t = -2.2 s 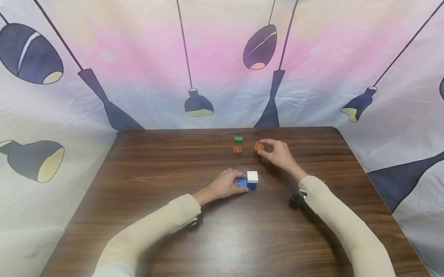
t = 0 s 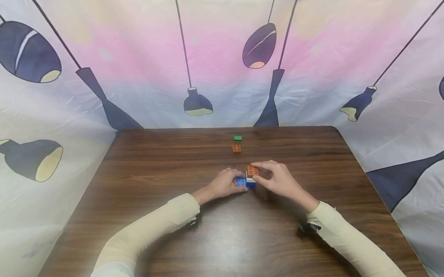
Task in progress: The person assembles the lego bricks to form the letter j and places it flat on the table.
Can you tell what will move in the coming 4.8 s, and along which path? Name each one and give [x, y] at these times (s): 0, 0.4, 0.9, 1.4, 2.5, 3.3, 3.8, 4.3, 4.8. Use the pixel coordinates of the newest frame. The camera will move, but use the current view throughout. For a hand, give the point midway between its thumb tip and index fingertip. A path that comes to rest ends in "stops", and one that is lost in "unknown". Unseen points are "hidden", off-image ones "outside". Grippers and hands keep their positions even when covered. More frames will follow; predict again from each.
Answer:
right hand: [247, 171] [246, 172] [246, 173] [246, 174] [247, 167] [243, 150] [235, 148] [232, 147] [231, 148]

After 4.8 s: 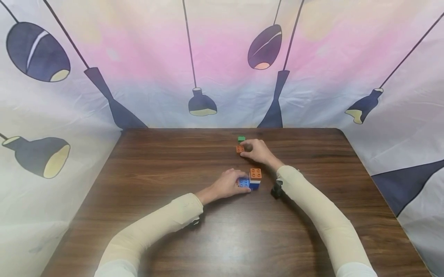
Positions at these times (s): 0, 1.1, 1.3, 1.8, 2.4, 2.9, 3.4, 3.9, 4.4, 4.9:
orange square lego brick: [240, 149] [252, 148] [253, 148] [255, 151] [258, 161] [258, 167] [257, 170] stops
right hand: [234, 149] [247, 148] [248, 148] [249, 151] [252, 161] [252, 168] [251, 170] stops

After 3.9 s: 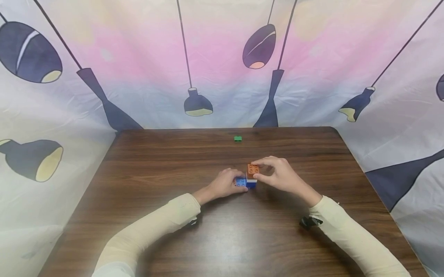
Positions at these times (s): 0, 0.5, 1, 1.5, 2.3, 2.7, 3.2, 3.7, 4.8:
orange square lego brick: [252, 176] [252, 176] [252, 176] [252, 176] [252, 176] [252, 173] [251, 163] [250, 158] [247, 155]
orange square lego brick: [253, 169] [253, 169] [253, 169] [253, 169] [253, 169] [253, 166] [251, 157] [249, 152] [247, 151]
blue, white and orange lego assembly: [246, 183] [246, 183] [246, 183] [246, 183] [246, 183] [246, 183] [245, 179] [246, 176] [244, 173]
left hand: [241, 184] [241, 184] [242, 184] [241, 184] [231, 184] [230, 183] [229, 180] [229, 175] [228, 171]
right hand: [247, 171] [247, 171] [247, 171] [249, 171] [249, 173] [249, 169] [247, 159] [245, 154] [243, 154]

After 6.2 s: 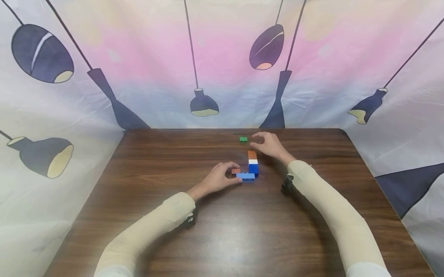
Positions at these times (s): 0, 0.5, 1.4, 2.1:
small green lego brick: [243, 139] [243, 139] [247, 142] [250, 147]

